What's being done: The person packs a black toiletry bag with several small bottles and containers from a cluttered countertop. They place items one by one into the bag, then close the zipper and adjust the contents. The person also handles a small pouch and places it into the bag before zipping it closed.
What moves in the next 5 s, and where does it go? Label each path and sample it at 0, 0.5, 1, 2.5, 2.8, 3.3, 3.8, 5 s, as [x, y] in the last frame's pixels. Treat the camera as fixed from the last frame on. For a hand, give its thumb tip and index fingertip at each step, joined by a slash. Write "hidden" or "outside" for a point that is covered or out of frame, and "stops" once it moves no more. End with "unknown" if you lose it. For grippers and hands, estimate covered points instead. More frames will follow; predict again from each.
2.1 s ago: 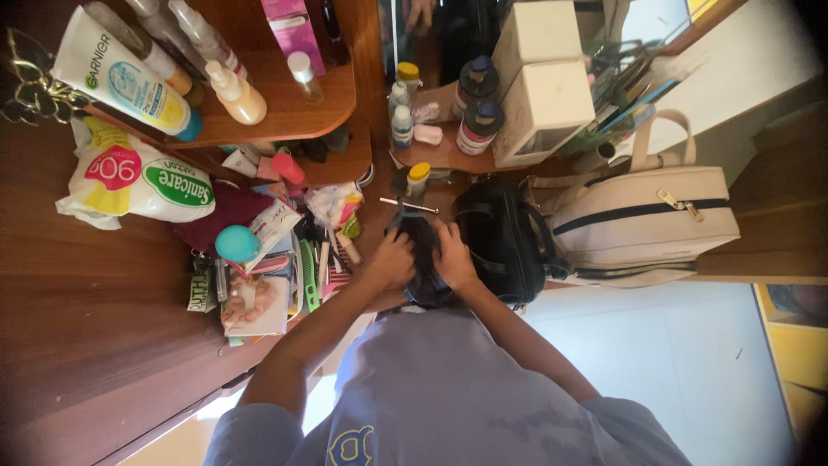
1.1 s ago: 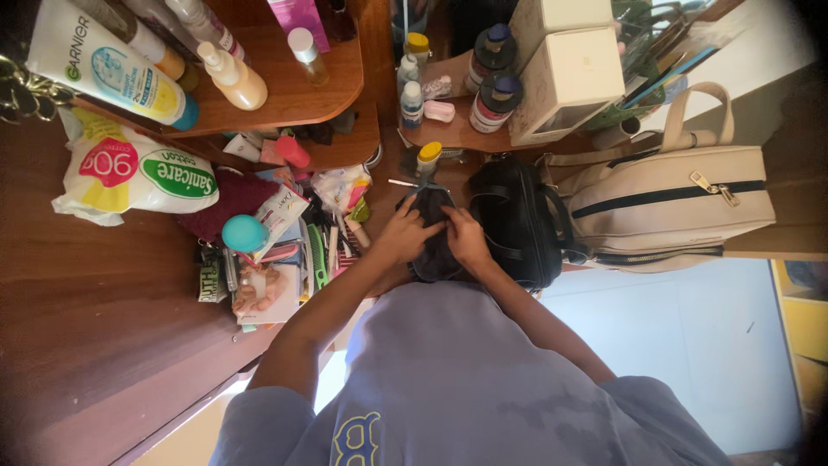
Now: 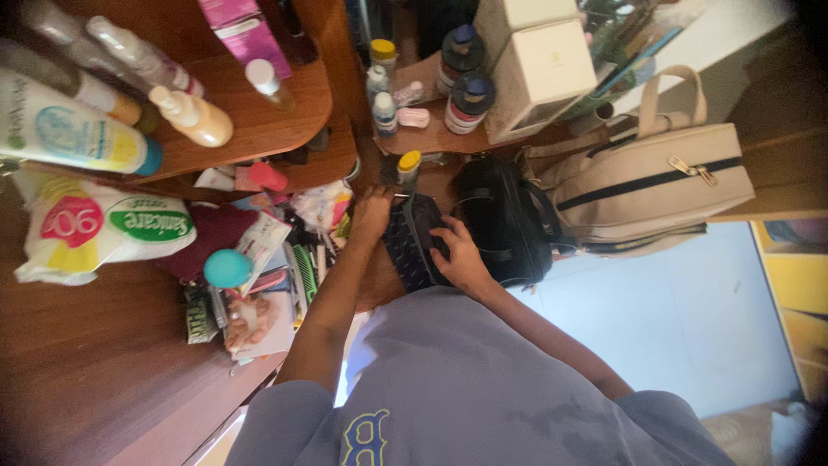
dark navy patterned toiletry pouch: [414, 241] [418, 243] [397, 248] [409, 247] [410, 247] [423, 238] [419, 237] [417, 233]
thin white makeup pencil: [399, 195] [393, 211] [401, 233] [422, 236] [420, 239] [428, 224] stops
left hand: [387, 200]/[391, 190] [372, 232]/[372, 227] [402, 248]/[404, 245] [421, 259]/[419, 256] [419, 260]/[412, 265] [427, 256]/[423, 247] [426, 267]/[418, 241] [317, 284]/[312, 271]
right hand: [432, 252]/[433, 233] [437, 244]/[444, 217] [426, 251]/[418, 229] [434, 246]/[437, 243] [436, 249]/[440, 240] [446, 249]/[437, 238] [439, 246]/[435, 228] [354, 270]/[352, 258]

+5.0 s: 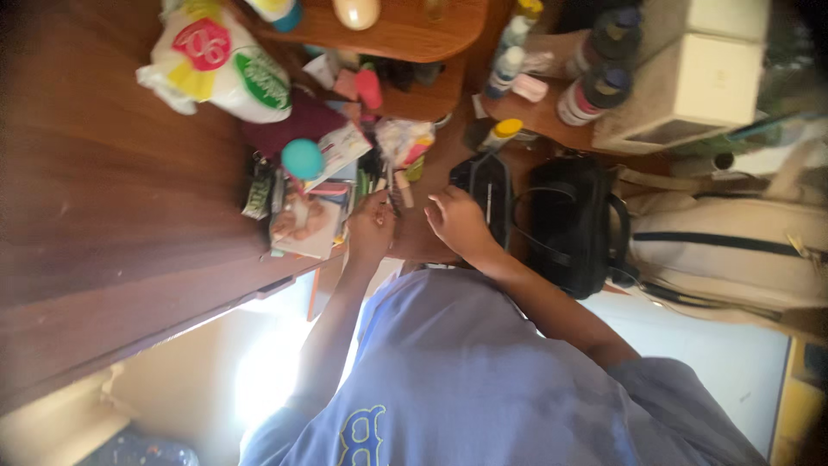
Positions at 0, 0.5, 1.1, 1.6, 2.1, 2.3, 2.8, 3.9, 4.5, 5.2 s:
dark navy patterned toiletry pouch: [484, 202] [484, 202] [484, 202] [484, 202] [484, 202] [484, 202] [500, 203] [508, 208] [497, 199] [497, 199]
long cream cosmetic tube: [380, 189] [380, 189] [381, 199] [378, 200] [445, 199] [483, 187] [512, 205] [516, 210] [498, 211] [498, 211]
left hand: [387, 207]/[387, 194] [370, 224]/[368, 213] [365, 220]/[367, 209] [362, 219]/[362, 207] [442, 198]/[426, 165] [488, 179]/[470, 152] [514, 197]/[515, 171] [507, 224]/[512, 217] [389, 209]/[392, 201] [391, 203]/[392, 194]
right hand: [428, 208]/[431, 197] [384, 195]/[392, 170] [388, 208]/[378, 201] [396, 206]/[384, 189] [452, 214]/[458, 196] [508, 209]/[517, 194] [528, 206]/[531, 203] [532, 214]/[548, 184] [408, 207]/[422, 204] [407, 203]/[418, 200]

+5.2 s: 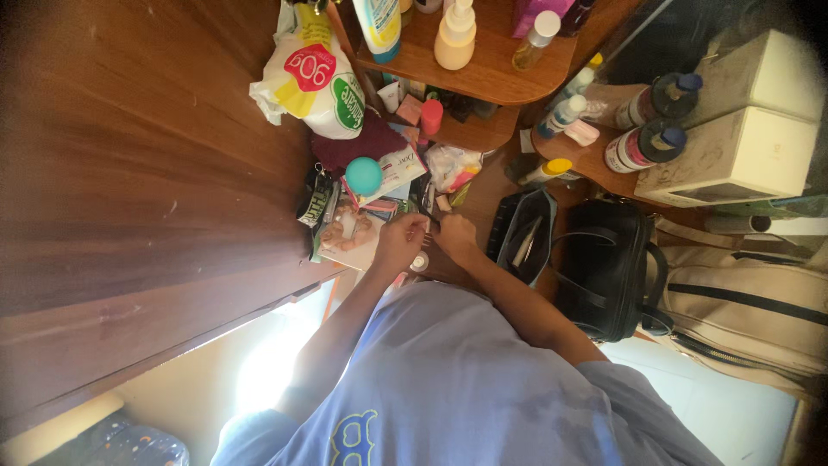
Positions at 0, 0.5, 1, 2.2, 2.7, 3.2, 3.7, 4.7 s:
dark navy patterned toiletry pouch: [525, 236] [525, 236] [543, 247] [537, 244] [532, 234] [532, 234] [532, 234] [545, 247]
slim black makeup pen: [428, 217] [482, 231] [550, 238] hidden hidden hidden hidden hidden
dark mascara tube: hidden hidden [433, 198] [433, 198] [433, 198] [428, 208] [432, 210] [556, 218]
left hand: [422, 227]/[424, 218] [488, 228]/[481, 201] [558, 226]/[552, 207] [490, 238]/[493, 220] [422, 236]/[422, 222] [421, 230]/[421, 219] [421, 229]/[422, 216] [548, 222]/[536, 196]
right hand: [431, 225]/[441, 224] [484, 253]/[492, 245] [565, 250]/[569, 241] [534, 238]/[541, 226] [424, 222]/[435, 220] [420, 224]/[434, 212] [423, 219]/[431, 213] [561, 246]/[568, 234]

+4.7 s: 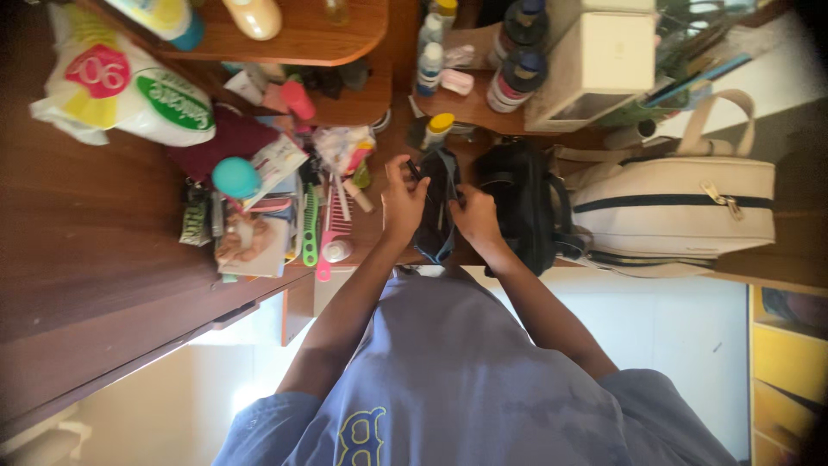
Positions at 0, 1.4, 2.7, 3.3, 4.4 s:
short beige concealer tube: [358, 195] [354, 193] [441, 194] stops
slim pale pink makeup stick: [342, 198] [342, 198] [342, 198] [342, 198] [334, 178]
left hand: [427, 179]/[407, 157] [373, 193]/[358, 191] [441, 197]/[433, 188] [436, 225]/[428, 202] [337, 198]/[336, 198]

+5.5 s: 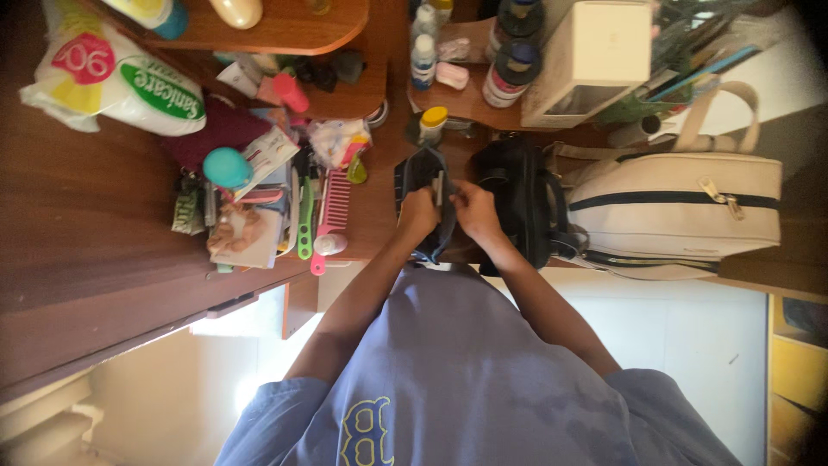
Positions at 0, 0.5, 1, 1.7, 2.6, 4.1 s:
left hand: [440, 204]/[435, 200] [425, 208]/[423, 201] [412, 203]/[417, 185] [389, 199]/[367, 188] [421, 204]/[422, 197] [337, 170]/[326, 176]
right hand: [452, 195]/[450, 180] [451, 196]/[451, 181] [448, 202]/[449, 173] [440, 212]/[442, 206] [438, 192]/[446, 179] [438, 194]/[446, 180]

